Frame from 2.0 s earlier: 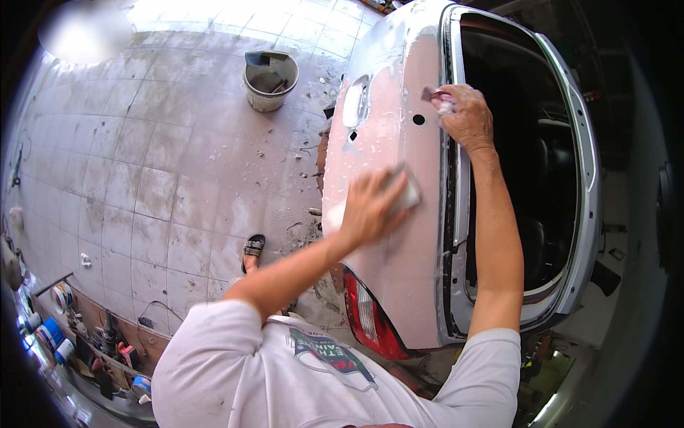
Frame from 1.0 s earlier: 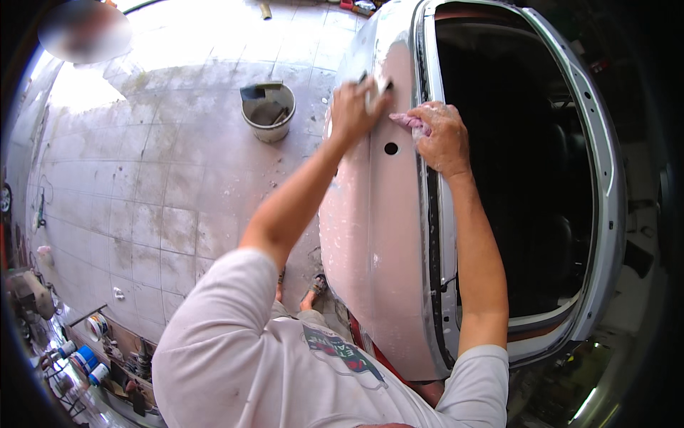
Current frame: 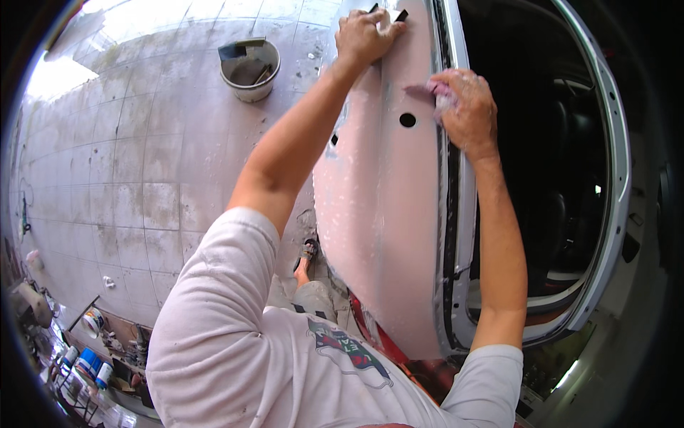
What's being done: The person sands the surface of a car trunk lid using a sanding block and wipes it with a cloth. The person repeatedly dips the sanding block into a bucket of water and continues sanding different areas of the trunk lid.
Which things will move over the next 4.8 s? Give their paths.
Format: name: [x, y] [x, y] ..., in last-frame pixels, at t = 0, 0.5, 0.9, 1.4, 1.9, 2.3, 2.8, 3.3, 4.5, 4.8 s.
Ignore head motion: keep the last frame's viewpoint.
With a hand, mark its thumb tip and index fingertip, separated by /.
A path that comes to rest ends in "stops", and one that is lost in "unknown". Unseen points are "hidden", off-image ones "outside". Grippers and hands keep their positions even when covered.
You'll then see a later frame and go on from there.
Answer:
black sanding block with white sandpaper: [383, 24] [377, 164] [372, 278] [373, 281] [367, 274] [381, 287] [402, 291] [377, 272] [396, 340] [400, 330]
pink cloth: [433, 94] [386, 111] [417, 308] [434, 271] [429, 261] [424, 262] [427, 230] [422, 244] [444, 257] [445, 255]
left hand: [404, 35]/[384, 20] [391, 196]/[389, 159] [380, 288]/[388, 275] [394, 290]/[395, 277] [385, 280]/[381, 266] [389, 292]/[396, 285] [405, 298]/[415, 286] [387, 278]/[383, 259] [414, 339]/[412, 331] [416, 332]/[412, 324]
right hand: [446, 97]/[436, 79] [401, 115]/[387, 102] [425, 310]/[409, 306] [437, 284]/[455, 247] [441, 269]/[443, 242] [444, 267]/[444, 242] [426, 244]/[429, 226] [420, 258]/[426, 237] [453, 266]/[457, 244] [451, 264]/[454, 243]

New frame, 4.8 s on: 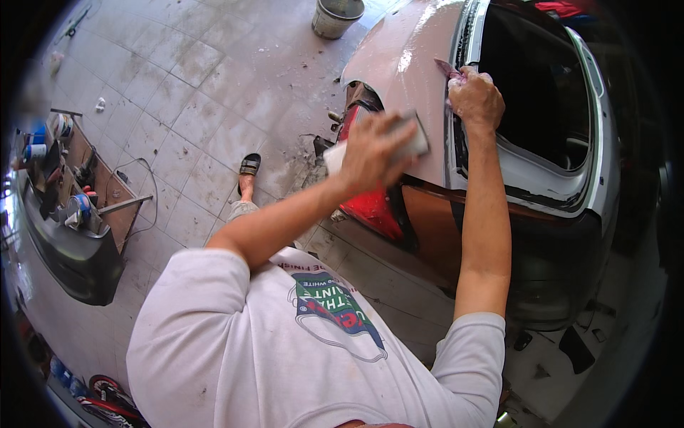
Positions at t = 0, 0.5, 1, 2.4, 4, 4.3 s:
black sanding block with white sandpaper: [393, 140] [392, 117] [390, 98] [386, 68] [328, 19] outside
pink cloth: [453, 75] [452, 77] [457, 84] [465, 64] [410, 40] [291, 18]
left hand: [409, 159]/[413, 125] [407, 132]/[405, 99] [404, 117]/[409, 86] [388, 76]/[377, 68] [335, 12]/[339, 19] outside
right hand: [459, 79]/[462, 70] [458, 80]/[462, 72] [461, 87]/[466, 74] [466, 60]/[464, 50] [419, 33]/[414, 23] outside/[294, 2]

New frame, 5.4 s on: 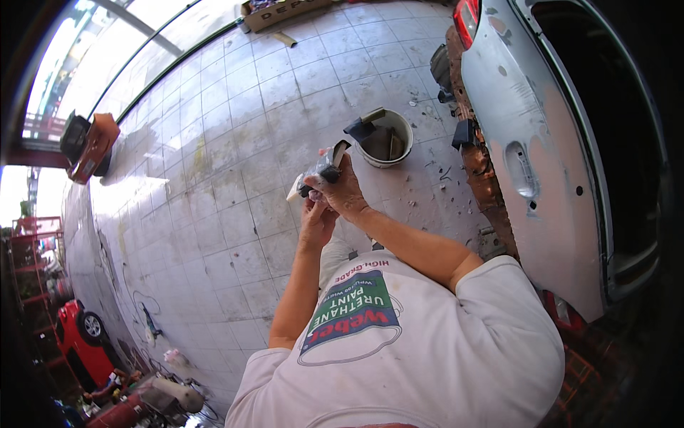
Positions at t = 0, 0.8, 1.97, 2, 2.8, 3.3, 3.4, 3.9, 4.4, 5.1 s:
black sanding block with white sandpaper: [324, 169] [362, 351] [349, 87] [347, 87] [341, 81] [338, 91] [339, 97] [311, 143] [291, 138] [280, 144]
pink cloth: [315, 195] [236, 183] [353, 71] [351, 72] [344, 93] [341, 82] [345, 86] [317, 127] [294, 124] [298, 133]
small white lump, like soap: [411, 103] [411, 103] [411, 103] [411, 103] [409, 105] [380, 91] [395, 85] [542, 49] [546, 53] [550, 58]
left hand: [322, 197]/[325, 181] [243, 177]/[246, 183] [367, 67]/[367, 69] [367, 67]/[367, 67] [405, 107]/[404, 102] [374, 93]/[372, 91] [372, 98]/[370, 96] [541, 51]/[551, 56] [552, 57]/[562, 61] [550, 61]/[552, 56]
right hand: [303, 181]/[326, 152] [362, 333]/[358, 351] [357, 91]/[357, 93] [356, 91]/[355, 93] [340, 71]/[343, 83] [346, 88]/[342, 87] [345, 99]/[345, 97] [319, 152]/[322, 146] [302, 145]/[301, 137] [280, 158]/[296, 155]

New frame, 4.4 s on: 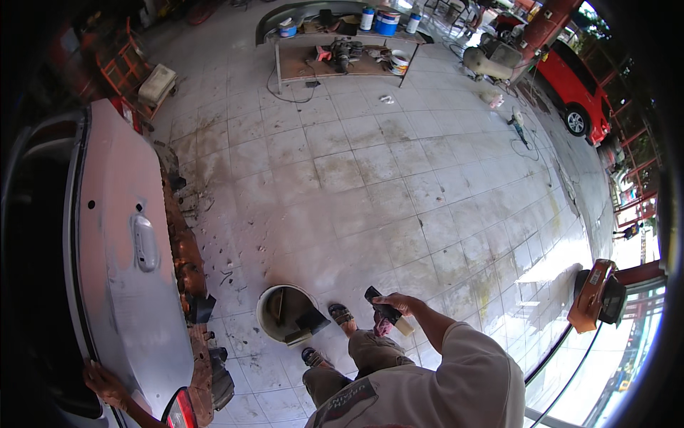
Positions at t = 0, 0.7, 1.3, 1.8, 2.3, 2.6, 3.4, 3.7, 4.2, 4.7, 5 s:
black sanding block with white sandpaper: [386, 308] [397, 295] [289, 307] [359, 313] [379, 327] [278, 249] [136, 166] [132, 186] [138, 144] [135, 126] [140, 178]
pink cloth: [383, 323] [377, 308] [279, 316] [281, 284] [283, 266] [249, 244] [105, 193] [108, 176] [94, 164] [94, 160] [92, 168]
left hand: [93, 365]/[84, 359] [96, 361]/[93, 366] [264, 310]/[273, 299] [283, 264]/[278, 260] [286, 265]/[285, 262] [248, 242]/[246, 228] [101, 203]/[100, 189] [103, 179]/[104, 169] [92, 177]/[93, 161] [92, 167]/[89, 160] [91, 173]/[87, 166]
right hand: [373, 300]/[374, 310] [396, 277]/[379, 286] [287, 292]/[281, 298] [358, 299]/[360, 309] [375, 309]/[375, 321] [271, 235]/[273, 241] [129, 168]/[136, 160] [123, 189]/[129, 175] [132, 142]/[141, 145] [128, 118]/[137, 126] [134, 175]/[135, 168]

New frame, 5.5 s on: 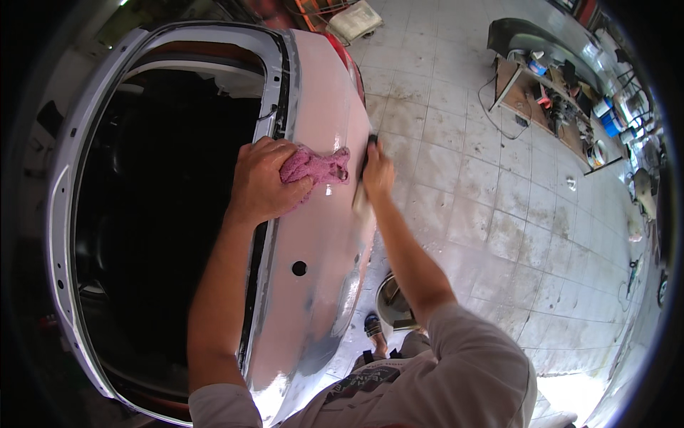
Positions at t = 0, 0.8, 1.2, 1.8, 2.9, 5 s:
black sanding block with white sandpaper: [369, 163] [346, 150] [345, 195] [373, 177] [346, 239] [362, 218]
pink cloth: [312, 167] [302, 177] [296, 179] [295, 165] [290, 158] hidden
left hand: [306, 179]/[299, 153] [293, 185]/[289, 163] [287, 188]/[285, 166] [283, 171]/[283, 148] [289, 157]/[284, 140] unknown
right hand: [368, 147]/[366, 139] [337, 147]/[351, 130] [334, 207]/[344, 183] [365, 175]/[376, 158] [339, 242]/[352, 219] [372, 194]/[377, 182]

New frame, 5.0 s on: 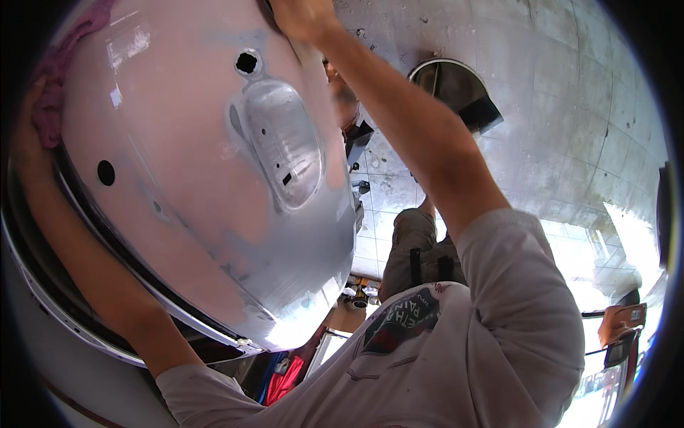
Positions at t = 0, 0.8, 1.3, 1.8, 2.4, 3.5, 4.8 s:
black sanding block with white sandpaper: [280, 13] [337, 203] [327, 146] [311, 115] [289, 112] outside outside
pink cloth: hidden hidden [70, 58] [134, 55] [160, 0] [69, 78] [69, 89]
right hand: outside [331, 218]/[338, 187] [321, 160]/[329, 122] [302, 123]/[314, 87] [285, 121]/[293, 84] outside outside

